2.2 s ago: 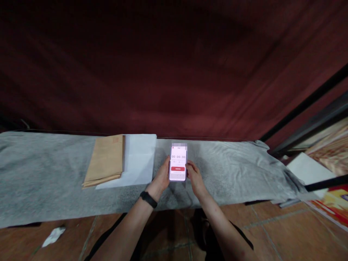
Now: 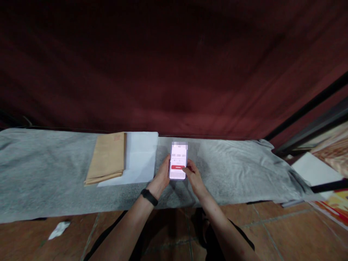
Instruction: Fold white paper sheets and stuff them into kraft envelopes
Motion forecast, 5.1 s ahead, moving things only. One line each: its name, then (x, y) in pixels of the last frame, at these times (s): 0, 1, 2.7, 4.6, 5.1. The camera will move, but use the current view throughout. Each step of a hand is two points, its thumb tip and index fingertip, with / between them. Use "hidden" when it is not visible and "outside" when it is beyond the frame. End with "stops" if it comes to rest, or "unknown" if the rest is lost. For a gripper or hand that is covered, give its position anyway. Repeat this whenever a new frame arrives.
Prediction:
smartphone in lilac case: (178, 162) (179, 161) (180, 161) (230, 161) (229, 162)
white paper sheet: (135, 158) (135, 158) (135, 158) (138, 151) (142, 149)
left hand: (173, 156)/(178, 156) (173, 156)/(179, 157) (175, 156)/(181, 157) (151, 160)/(147, 161) (149, 155)/(146, 161)
right hand: (183, 168)/(182, 161) (182, 168)/(183, 161) (182, 169)/(183, 162) (236, 159)/(234, 162) (235, 159)/(233, 160)

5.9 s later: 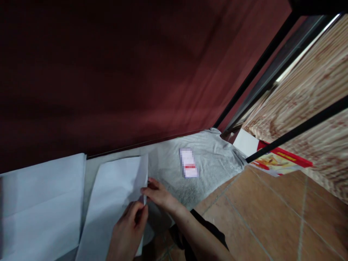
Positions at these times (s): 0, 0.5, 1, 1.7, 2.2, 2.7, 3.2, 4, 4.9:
white paper sheet: (113, 204) (137, 194) (133, 196) (132, 199) (135, 196) (134, 197) (134, 199) (130, 186) (123, 207)
left hand: (146, 207)/(146, 214) (123, 197)/(113, 187) (115, 194)/(112, 184) (115, 195)/(109, 184) (136, 206)/(127, 191) (125, 198)/(120, 185) (125, 206)/(134, 189) (115, 194)/(112, 179) (107, 235)/(121, 209)
right hand: (140, 190)/(139, 185) (161, 178)/(157, 168) (161, 176)/(158, 163) (137, 193)/(141, 176) (141, 189)/(143, 174) (158, 177)/(160, 168) (155, 177)/(157, 177) (159, 168)/(161, 163) (162, 197)/(158, 193)

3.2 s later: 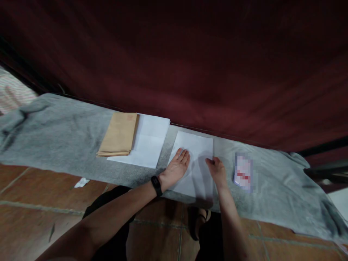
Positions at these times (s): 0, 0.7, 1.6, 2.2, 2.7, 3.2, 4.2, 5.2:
white paper sheet: (192, 164) (203, 151) (189, 162) stops
left hand: (182, 165)/(190, 158) (187, 151)/(185, 142) (171, 173)/(183, 164) (173, 167)/(169, 170) (169, 165)/(173, 155) (183, 169)/(187, 159) (181, 171)/(181, 157) (189, 169)/(192, 157)
right hand: (208, 160)/(208, 161) (223, 153)/(224, 151) (215, 177)/(211, 172) (210, 173)/(210, 170) (208, 172)/(211, 161) (190, 165)/(192, 155) (202, 167)/(207, 157) (199, 165)/(204, 156)

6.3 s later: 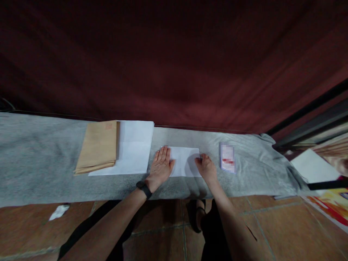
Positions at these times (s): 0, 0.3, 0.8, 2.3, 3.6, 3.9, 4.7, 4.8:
white paper sheet: (181, 162) (183, 159) (184, 152) (179, 165) (180, 168) (182, 172) (178, 165) (178, 165)
right hand: (198, 160)/(200, 157) (197, 156)/(200, 160) (200, 152)/(201, 153) (178, 169)/(174, 161) (189, 162)/(194, 153) (189, 161)/(192, 152) (179, 165)/(179, 154) (179, 165)/(180, 154)

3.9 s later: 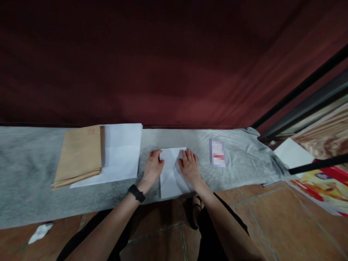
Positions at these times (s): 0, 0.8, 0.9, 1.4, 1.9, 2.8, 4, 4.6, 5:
white paper sheet: (175, 173) (169, 166) (170, 166) (170, 166) (169, 164) (169, 166) stops
left hand: (160, 161)/(162, 152) (173, 163)/(170, 153) (174, 167)/(170, 155) (164, 169)/(161, 156) (175, 184)/(173, 169) (170, 192)/(167, 171) (166, 170)/(168, 158) (160, 197)/(164, 180) (157, 193)/(164, 181)
right hand: (180, 161)/(183, 151) (171, 166)/(170, 155) (171, 166)/(171, 155) (181, 163)/(183, 153) (172, 172)/(170, 160) (182, 167)/(183, 156) (172, 172)/(174, 160) (186, 182)/(185, 170) (181, 191)/(180, 176)

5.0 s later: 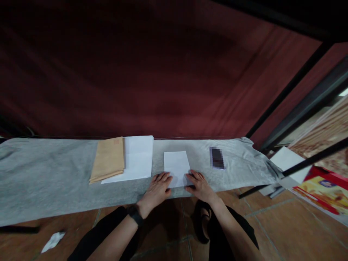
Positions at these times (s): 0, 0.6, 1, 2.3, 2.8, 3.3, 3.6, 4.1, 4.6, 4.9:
left hand: (168, 188)/(173, 179) (169, 172)/(169, 173) (166, 169)/(164, 172) (168, 168)/(167, 172) (167, 164)/(166, 162) (168, 163)/(167, 160) (168, 162)/(167, 159) (168, 163)/(169, 160) (168, 162)/(169, 161) (175, 164)/(175, 159)
right hand: (188, 189)/(186, 176) (191, 172)/(187, 172) (190, 167)/(188, 168) (190, 168)/(189, 172) (189, 166)/(189, 166) (189, 165)/(191, 163) (189, 164)/(191, 162) (179, 165)/(177, 160) (177, 168)/(178, 160) (178, 169)/(178, 160)

